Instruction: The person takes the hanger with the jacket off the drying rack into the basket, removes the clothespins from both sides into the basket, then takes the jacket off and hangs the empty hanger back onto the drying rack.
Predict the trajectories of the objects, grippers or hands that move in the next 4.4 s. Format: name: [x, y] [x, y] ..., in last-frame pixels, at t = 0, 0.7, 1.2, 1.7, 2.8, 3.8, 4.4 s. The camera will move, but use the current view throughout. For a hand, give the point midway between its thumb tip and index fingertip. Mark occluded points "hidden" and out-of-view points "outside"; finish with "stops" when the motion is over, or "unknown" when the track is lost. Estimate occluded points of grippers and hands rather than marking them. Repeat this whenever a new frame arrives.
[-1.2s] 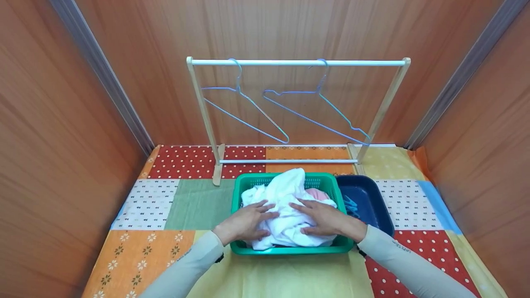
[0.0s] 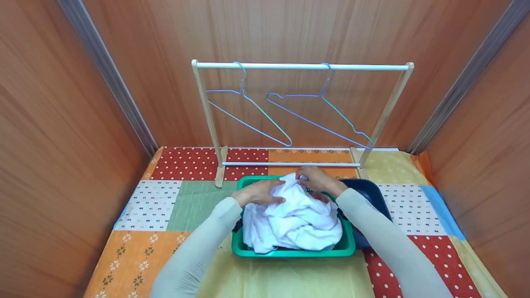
left hand: [282, 191] [280, 210] [279, 224] [280, 226] [273, 188] unknown
right hand: [292, 182] [294, 204] [293, 214] [292, 218] [300, 193] unknown

